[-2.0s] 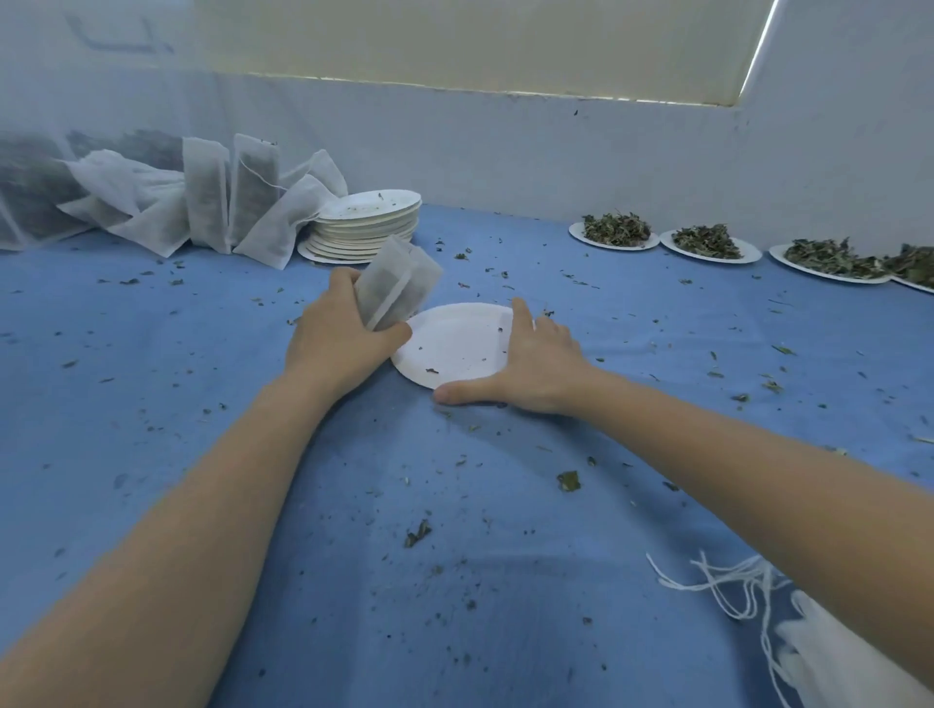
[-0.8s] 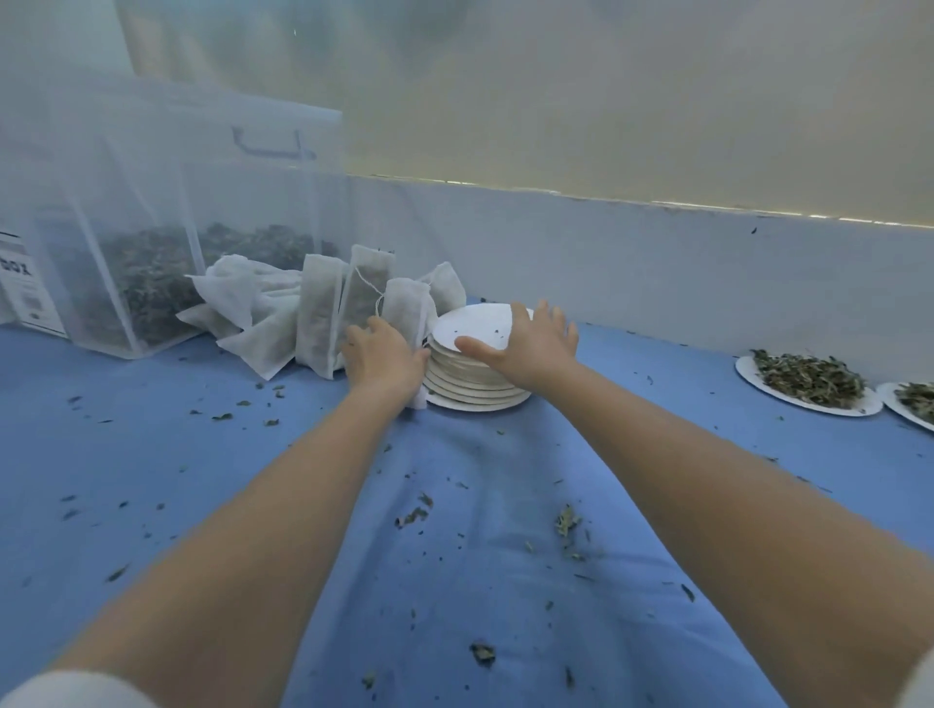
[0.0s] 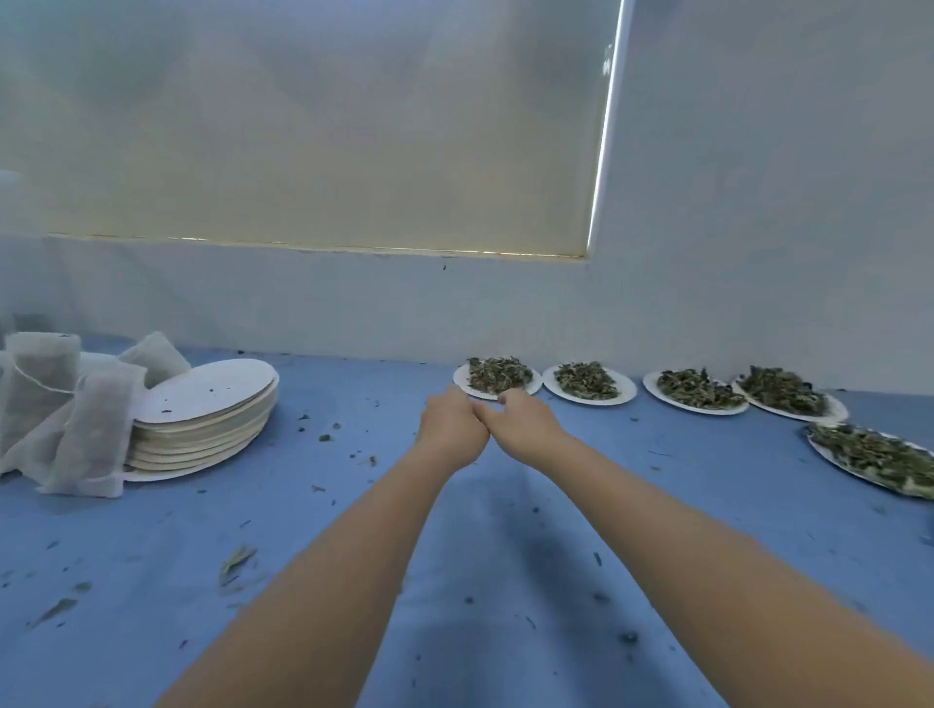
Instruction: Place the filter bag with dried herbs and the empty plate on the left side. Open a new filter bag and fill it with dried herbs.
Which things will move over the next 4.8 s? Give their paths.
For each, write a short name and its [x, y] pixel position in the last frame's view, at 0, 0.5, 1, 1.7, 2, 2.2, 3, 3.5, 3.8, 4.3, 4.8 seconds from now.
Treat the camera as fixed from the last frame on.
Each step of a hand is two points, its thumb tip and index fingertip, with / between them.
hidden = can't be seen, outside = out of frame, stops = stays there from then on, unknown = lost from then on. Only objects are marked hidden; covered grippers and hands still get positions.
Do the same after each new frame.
white paper plate: [498, 381] [498, 381] [499, 378] [445, 414] [338, 547] [247, 654] outside stops
dried green herbs: [498, 374] [498, 374] [501, 371] [447, 406] [340, 539] [242, 651] outside outside stops

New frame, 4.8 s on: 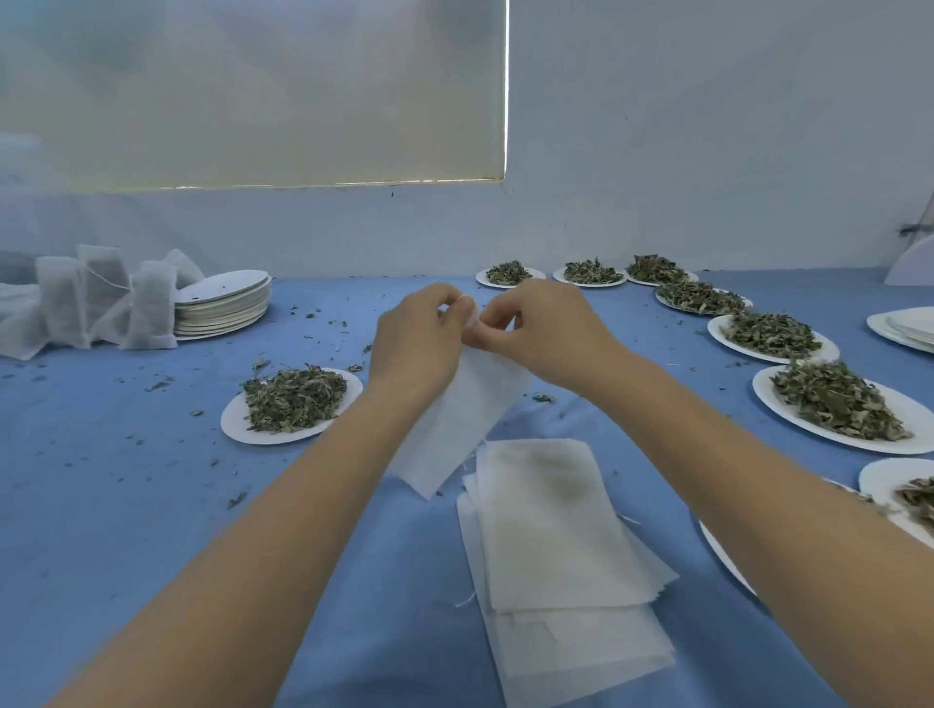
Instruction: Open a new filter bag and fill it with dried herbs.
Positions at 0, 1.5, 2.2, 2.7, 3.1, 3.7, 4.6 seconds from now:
white drawstring filter bag: [455, 406] [222, 362] [164, 426] [170, 439] [176, 433] [186, 424] [180, 431]
dried green herbs: [293, 399] [293, 399] [293, 399] [279, 394] [256, 383] [261, 390] [269, 388]
left hand: [459, 292]/[469, 308] [280, 341]/[280, 312] [223, 390]/[209, 355] [237, 407]/[229, 369] [242, 401]/[231, 362] [254, 390]/[237, 358] [246, 401]/[234, 367]
right hand: [459, 322]/[478, 343] [278, 286]/[235, 306] [264, 365]/[288, 358] [312, 368]/[304, 369] [257, 352]/[243, 348] [229, 370]/[229, 340] [269, 342]/[259, 337]

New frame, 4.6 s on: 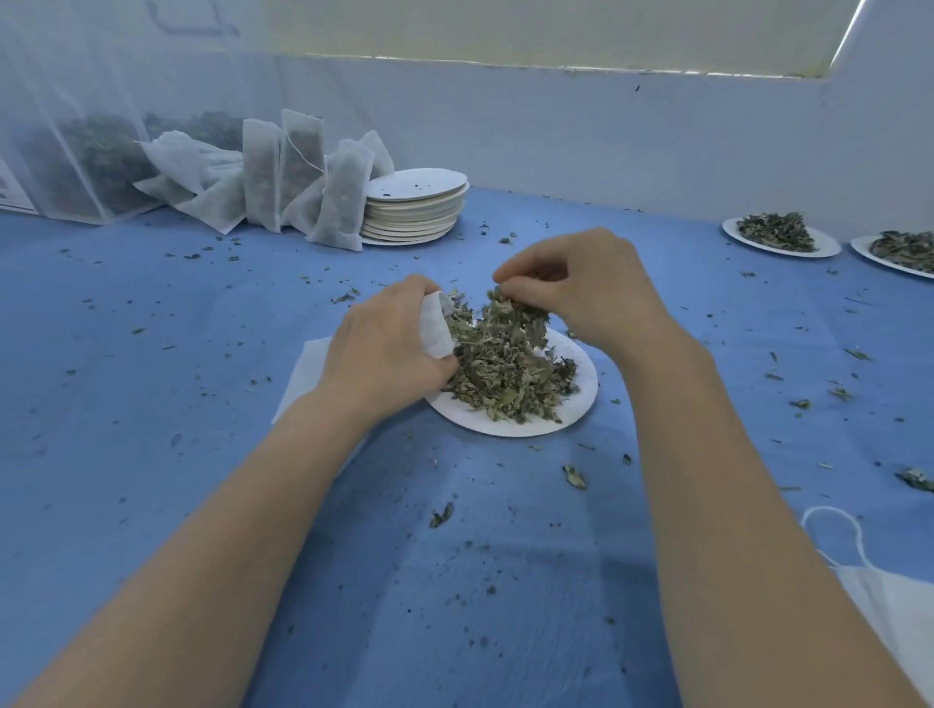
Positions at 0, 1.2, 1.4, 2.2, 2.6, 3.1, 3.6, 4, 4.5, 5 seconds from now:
white drawstring filter bag: [360, 361] [369, 342] [368, 346] [393, 343] [403, 337] [390, 319] [386, 323] [413, 336] [405, 318] [404, 314]
dried green herbs: [506, 362] [505, 366] [503, 366] [511, 379] [510, 382] [511, 378] [508, 367] [512, 374] [504, 367] [507, 368]
left hand: [447, 353]/[440, 303] [454, 328]/[433, 267] [455, 330]/[431, 273] [471, 341]/[448, 276] [481, 350]/[453, 275] [407, 349]/[396, 299] [398, 357]/[392, 309] [432, 369]/[420, 312] [429, 346]/[417, 288] [422, 343]/[415, 286]
right hand: [499, 282]/[490, 274] [432, 281]/[460, 276] [460, 288]/[451, 301] [455, 334]/[436, 319] [459, 334]/[437, 325] [458, 401]/[466, 368] [497, 348]/[481, 335] [455, 327]/[434, 308] [487, 279]/[483, 260] [479, 311]/[480, 280]

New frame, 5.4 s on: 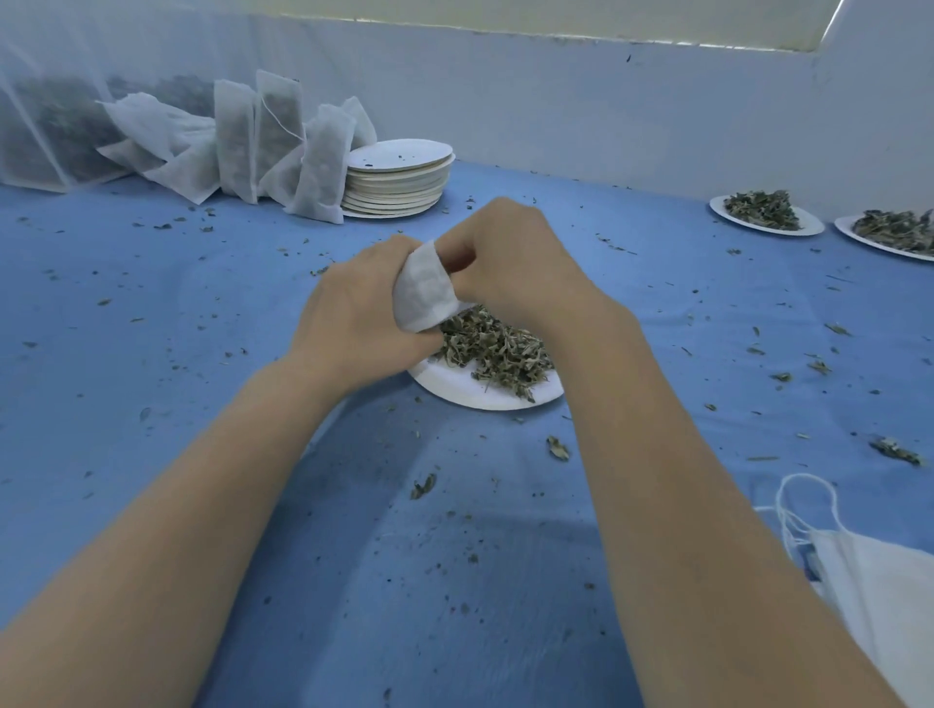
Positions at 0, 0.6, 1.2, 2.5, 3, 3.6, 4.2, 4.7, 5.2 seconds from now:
white drawstring filter bag: [406, 296] [400, 300] [383, 306] [397, 296] [412, 294] [380, 285] [385, 294] [411, 294] [413, 293]
left hand: [432, 325]/[423, 272] [439, 319]/[421, 264] [410, 335]/[395, 273] [449, 313]/[420, 274] [477, 332]/[441, 281] [379, 312]/[372, 260] [384, 320]/[381, 272] [437, 323]/[424, 262] [433, 323]/[421, 253]
right hand: [451, 287]/[436, 303] [426, 304]/[422, 314] [455, 301]/[456, 294] [431, 291]/[408, 270] [461, 287]/[447, 301] [448, 341]/[472, 309] [481, 267]/[477, 256] [438, 288]/[422, 272] [475, 283]/[456, 277]

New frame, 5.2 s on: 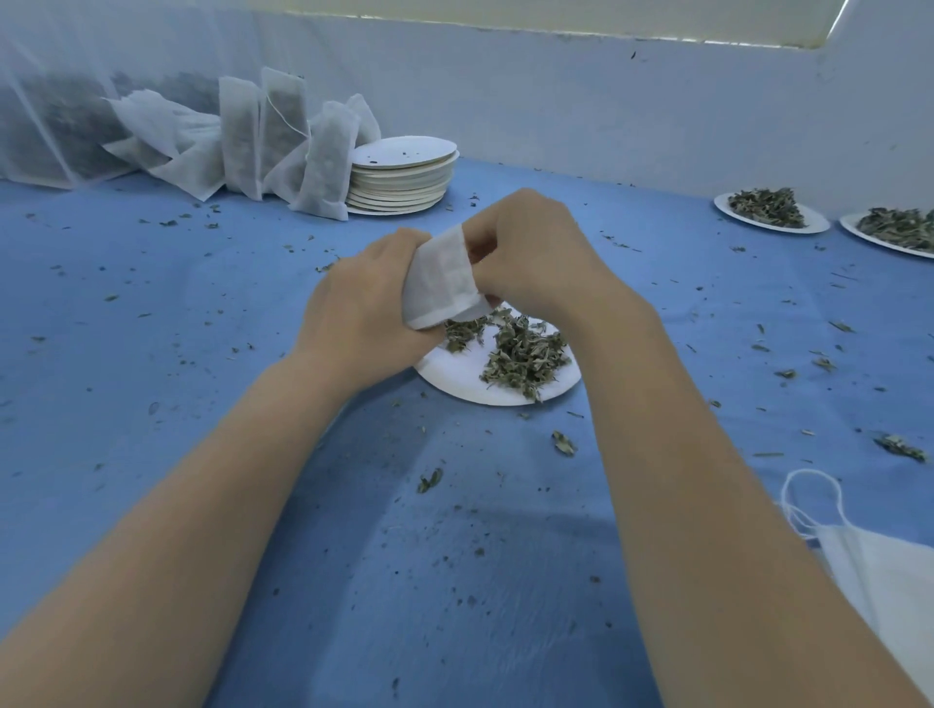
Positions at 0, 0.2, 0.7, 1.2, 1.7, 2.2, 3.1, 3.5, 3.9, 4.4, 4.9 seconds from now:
white drawstring filter bag: [419, 289] [419, 293] [408, 292] [410, 294] [421, 297] [410, 286] [373, 273] [382, 280] [387, 285] [411, 295] [439, 297]
dried green herbs: [515, 352] [517, 356] [516, 350] [506, 328] [508, 353] [503, 351] [506, 353] [508, 358] [499, 342] [502, 354] [505, 363]
left hand: [438, 319]/[427, 249] [453, 317]/[429, 252] [406, 313]/[408, 248] [416, 320]/[411, 257] [463, 316]/[434, 272] [456, 304]/[422, 269] [385, 290]/[369, 244] [392, 299]/[379, 253] [399, 307]/[383, 257] [419, 312]/[405, 259] [474, 311]/[443, 265]
right hand: [481, 279]/[462, 273] [449, 291]/[436, 300] [487, 331]/[512, 310] [503, 282]/[496, 268] [469, 287]/[447, 290] [442, 271]/[429, 284] [496, 277]/[449, 291] [448, 328]/[469, 318] [454, 285]/[445, 275] [460, 285]/[441, 278] [469, 280]/[467, 250]

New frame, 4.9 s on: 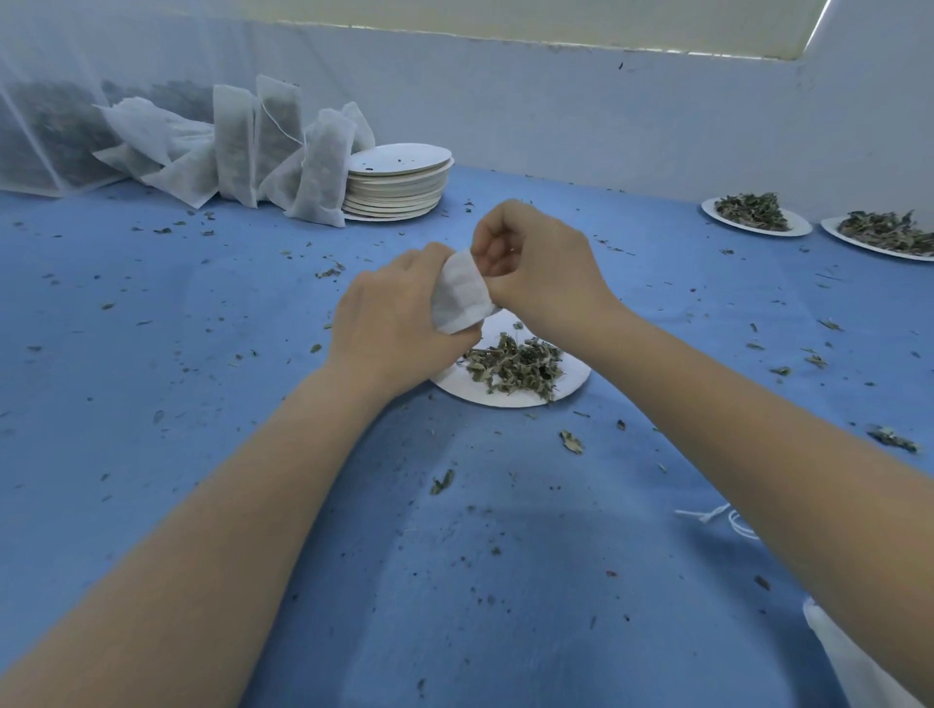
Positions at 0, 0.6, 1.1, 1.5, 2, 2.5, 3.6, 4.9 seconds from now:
white drawstring filter bag: [444, 301] [428, 291] [443, 302] [417, 300] [419, 306] [436, 299] [400, 279] [410, 291]
dried green herbs: [512, 365] [512, 365] [512, 365] [509, 361] [514, 335] [493, 358] [486, 357] [486, 361]
left hand: [478, 315]/[447, 269] [463, 299]/[431, 247] [468, 304]/[454, 263] [459, 322]/[427, 261] [447, 329]/[429, 270] [464, 324]/[439, 271] [416, 292]/[397, 249] [429, 308]/[411, 266]
right hand: [474, 284]/[473, 254] [478, 294]/[468, 264] [445, 310]/[467, 329] [515, 388]/[515, 338] [533, 317]/[520, 316] [463, 282]/[458, 266] [501, 292]/[451, 299] [473, 366]/[459, 365]

